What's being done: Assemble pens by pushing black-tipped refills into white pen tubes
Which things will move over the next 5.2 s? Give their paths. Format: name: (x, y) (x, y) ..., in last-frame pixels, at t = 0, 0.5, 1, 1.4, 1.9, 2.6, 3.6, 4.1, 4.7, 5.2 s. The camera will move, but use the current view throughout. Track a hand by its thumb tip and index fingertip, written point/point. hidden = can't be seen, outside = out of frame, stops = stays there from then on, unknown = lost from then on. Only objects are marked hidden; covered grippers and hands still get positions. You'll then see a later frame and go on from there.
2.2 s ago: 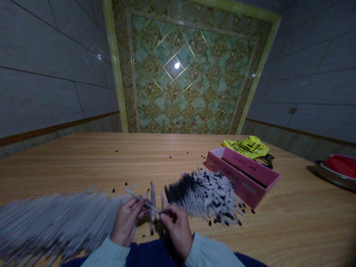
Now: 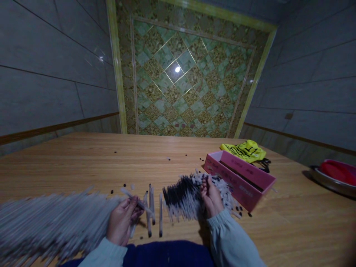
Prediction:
white pen tube: (138, 202) (139, 203) (134, 206) (142, 210) (153, 234) (151, 209) (144, 208) (144, 205) (144, 206) (129, 199)
left hand: (139, 198)/(140, 201) (140, 199)/(141, 201) (136, 195)/(136, 196) (146, 200)/(149, 203) (160, 225)/(157, 234) (158, 214)/(160, 201) (147, 206)/(147, 208) (151, 205)/(152, 209) (149, 205)/(150, 209) (138, 197)/(138, 198)
right hand: (208, 173)/(206, 179) (156, 209)/(157, 218) (151, 244)/(151, 257) (181, 204)/(185, 207) (165, 205)/(168, 212) (169, 196)/(170, 206) (157, 217)/(151, 233) (150, 226)/(156, 232) (157, 220)/(151, 235) (159, 226)/(158, 231)

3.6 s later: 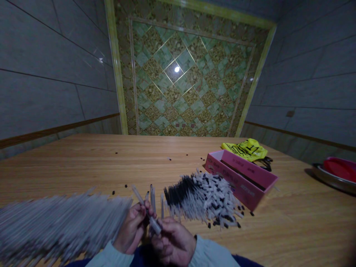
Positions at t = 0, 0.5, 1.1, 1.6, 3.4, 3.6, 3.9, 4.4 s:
white pen tube: (146, 208) (145, 206) (145, 207) (131, 199) hidden hidden hidden hidden
white pen tube: (162, 208) (162, 208) (162, 208) (162, 208) (162, 208) (162, 208) (162, 208) (166, 218)
left hand: (148, 206)/(148, 208) (152, 205)/(153, 210) (150, 205)/(152, 209) (139, 197)/(139, 198) unknown
right hand: (159, 218)/(153, 234) (152, 227)/(158, 232) (158, 220)/(153, 235) (160, 226)/(160, 231) (166, 206)/(165, 211) (187, 182)/(187, 179) (203, 175)/(206, 172) (166, 220)/(168, 219)

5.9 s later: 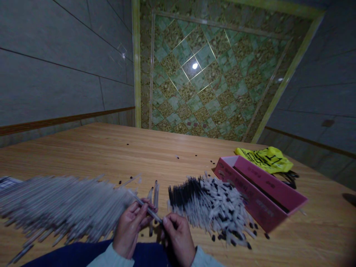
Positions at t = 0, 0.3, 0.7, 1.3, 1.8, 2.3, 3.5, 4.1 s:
right hand: (163, 215)/(163, 231) (162, 218)/(162, 228) (163, 222)/(162, 225) (161, 219)/(161, 227) (163, 218)/(163, 226) (162, 220)/(161, 227) (162, 225)/(160, 228) (169, 225)/(167, 226)

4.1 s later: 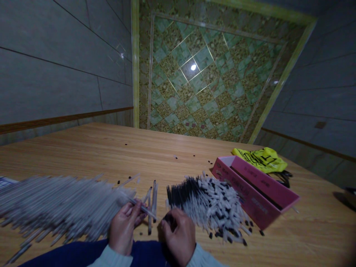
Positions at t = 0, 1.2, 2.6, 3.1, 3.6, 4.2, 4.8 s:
white pen tube: (140, 206) (131, 206) hidden hidden hidden hidden hidden
white pen tube: (150, 215) (150, 215) (150, 215) (152, 207) (150, 208) (153, 208) (146, 207)
left hand: (142, 201)/(143, 205) (131, 199)/(132, 195) (109, 202)/(113, 194) (155, 220)/(149, 221) (146, 221)/(147, 221) (154, 214)/(155, 210) (156, 211)/(156, 208)
right hand: (167, 223)/(166, 225) (191, 205)/(192, 214) (163, 230)/(162, 228) (166, 227)/(164, 227) (167, 225)/(166, 224) (166, 218)/(164, 220) (164, 215)/(163, 229)

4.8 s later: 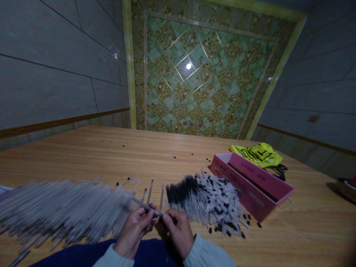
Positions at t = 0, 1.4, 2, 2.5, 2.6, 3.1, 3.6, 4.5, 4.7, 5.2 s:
white pen tube: (144, 205) (142, 206) (142, 206) (142, 206) (142, 206) (142, 206) (142, 207) (144, 205) (145, 206) (149, 213)
right hand: (164, 213)/(164, 227) (163, 218)/(162, 219) (162, 219)/(161, 221) (161, 220)/(163, 219) (161, 218)/(161, 220) (162, 221)/(162, 221) (166, 217)/(164, 217) (159, 221)/(160, 218) (163, 219)/(161, 222) (161, 223)/(159, 215)

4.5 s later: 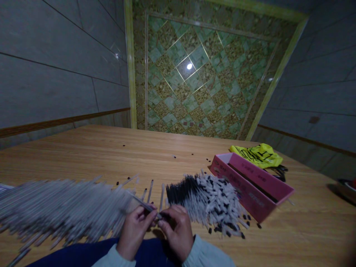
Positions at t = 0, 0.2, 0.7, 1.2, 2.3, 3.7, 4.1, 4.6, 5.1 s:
white pen tube: (144, 205) (144, 205) (148, 213) (159, 211) (141, 199) (103, 196) (154, 204) (163, 225) (149, 209)
left hand: (158, 211)/(156, 208) (157, 211)/(156, 208) (156, 216)/(158, 213) (158, 223)/(164, 215) (152, 209)/(151, 208) (124, 198)/(125, 199) (159, 215)/(157, 225) (164, 227)/(158, 244) (153, 210)/(157, 204)
right hand: (159, 221)/(159, 218) (163, 219)/(160, 222) (161, 222)/(159, 215) (159, 223)/(156, 225) (155, 224)/(157, 221) (166, 226)/(167, 229) (189, 196)/(190, 192) (178, 195)/(176, 198) (169, 203)/(169, 209)

